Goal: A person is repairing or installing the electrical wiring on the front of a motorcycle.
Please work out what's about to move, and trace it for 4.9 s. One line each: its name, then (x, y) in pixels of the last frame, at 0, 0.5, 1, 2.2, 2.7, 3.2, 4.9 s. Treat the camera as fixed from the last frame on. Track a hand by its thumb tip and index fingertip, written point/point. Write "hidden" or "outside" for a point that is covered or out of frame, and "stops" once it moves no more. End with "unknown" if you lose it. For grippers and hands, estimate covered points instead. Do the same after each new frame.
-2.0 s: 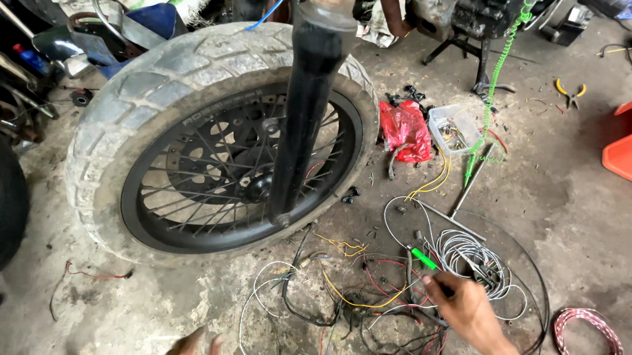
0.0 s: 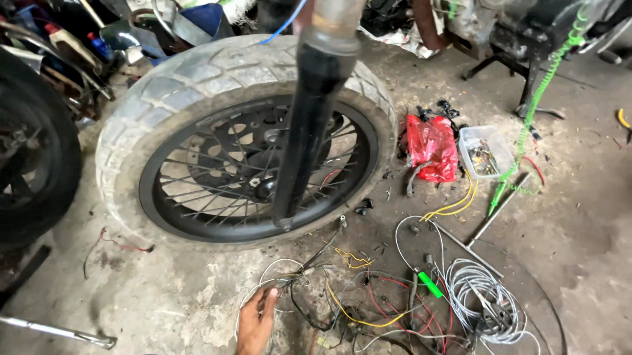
small black connector with wire leads: hidden hidden (278, 297) hidden hidden (171, 204) (212, 179)
left hand: (274, 292)/(277, 283) (271, 295)/(271, 286) (289, 302)/(294, 291) unknown

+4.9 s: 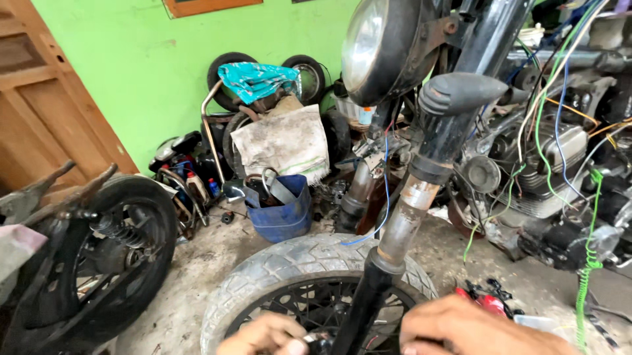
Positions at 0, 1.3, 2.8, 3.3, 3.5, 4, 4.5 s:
short blue wire: (387, 205) (387, 205) (393, 209) (372, 244) (395, 236) (387, 235) (406, 230)
long blue harness wire: (558, 128) (558, 128) (558, 128) (558, 128) (561, 117) (549, 129) (555, 143)
small black connector with wire leads: (318, 343) outside hidden hidden hidden hidden hidden
left hand: (307, 339)/(305, 342) outside (351, 268)/(356, 275) (389, 293)/(395, 292) (408, 297)/(413, 304) (434, 290)/(421, 289) (476, 272)/(466, 266)
right hand: (395, 348)/outside outside outside (465, 303)/(469, 310) (595, 169)/(595, 178) (569, 201)/(550, 186) (568, 210)/(540, 196)

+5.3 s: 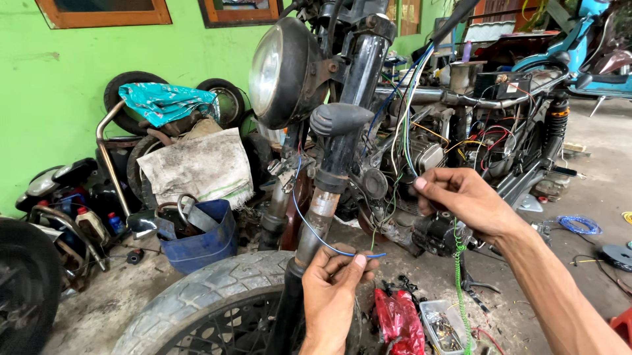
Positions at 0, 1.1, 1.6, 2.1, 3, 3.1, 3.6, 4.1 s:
short blue wire: (311, 231) (308, 230) (315, 227) (322, 204) (347, 172) (346, 173) (335, 167) (329, 165)
left hand: (364, 257)/(356, 254) (357, 256)/(349, 256) (359, 251)/(351, 250) (368, 264)/(366, 257) (312, 152)/(307, 157) (310, 145)/(305, 155) (289, 151)/(293, 142) (285, 151)/(290, 143)

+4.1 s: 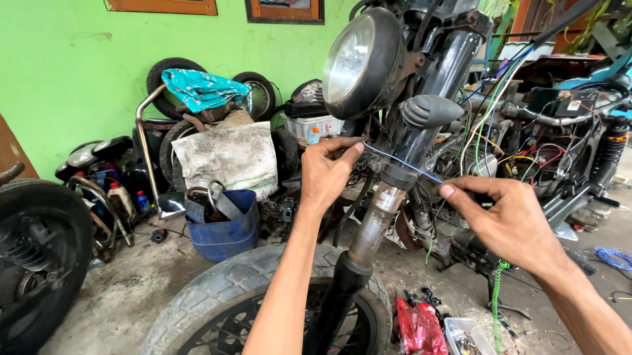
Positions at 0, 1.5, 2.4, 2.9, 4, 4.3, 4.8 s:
short blue wire: (407, 165) (412, 167) (408, 168) (402, 181) (396, 195) (394, 194) (395, 199)
left hand: (360, 146)/(364, 139) (367, 143)/(368, 147) (363, 152)/(360, 145) (363, 153)/(362, 147) (370, 140)/(375, 157) (364, 145)/(366, 158) (368, 145)/(370, 156)
right hand: (445, 191)/(442, 185) (453, 194)/(450, 192) (452, 200)/(448, 196) (436, 219)/(432, 219) (414, 241)/(412, 248) (421, 238)/(419, 239) (412, 250)/(406, 255)

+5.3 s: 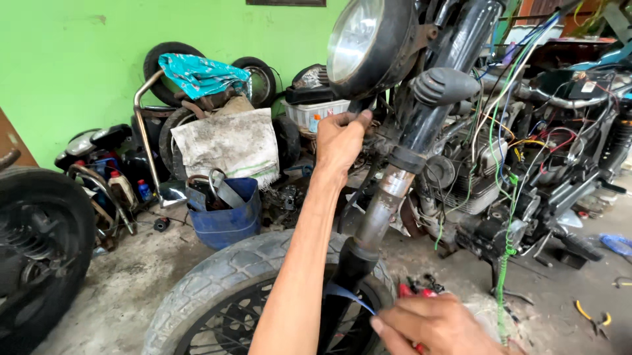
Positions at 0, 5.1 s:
left hand: (367, 111)/(368, 128) outside
right hand: (384, 308)/(407, 324) outside

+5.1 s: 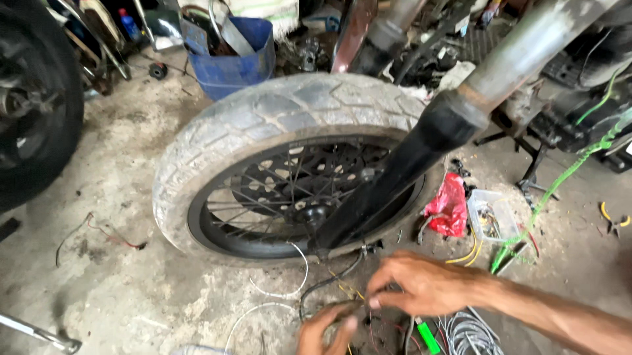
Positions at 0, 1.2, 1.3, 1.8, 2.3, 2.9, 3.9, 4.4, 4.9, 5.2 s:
small black connector with wire leads: (351, 314) (275, 340) (281, 333) (320, 325) (334, 324) (323, 332) (323, 333) (326, 335) (315, 334) (313, 334)
metal scissors: hidden hidden hidden outside outside outside (356, 342) (362, 342) (396, 319) (396, 315)
left hand: (356, 318)/(358, 303) (294, 323)/(293, 319) (298, 317)/(296, 312) (337, 313)/(339, 313) (350, 315)/(355, 309) (340, 320)/(346, 313) (342, 330)/(339, 297) (350, 332)/(345, 299) (327, 326)/(334, 324) (329, 324)/(334, 319)
right hand: (370, 305)/(370, 309) (442, 279)/(450, 278) (434, 282)/(440, 284) (443, 296)/(440, 297) (498, 328)/(500, 333) outside outside outside (404, 335)/(412, 331) (422, 315)/(421, 316)

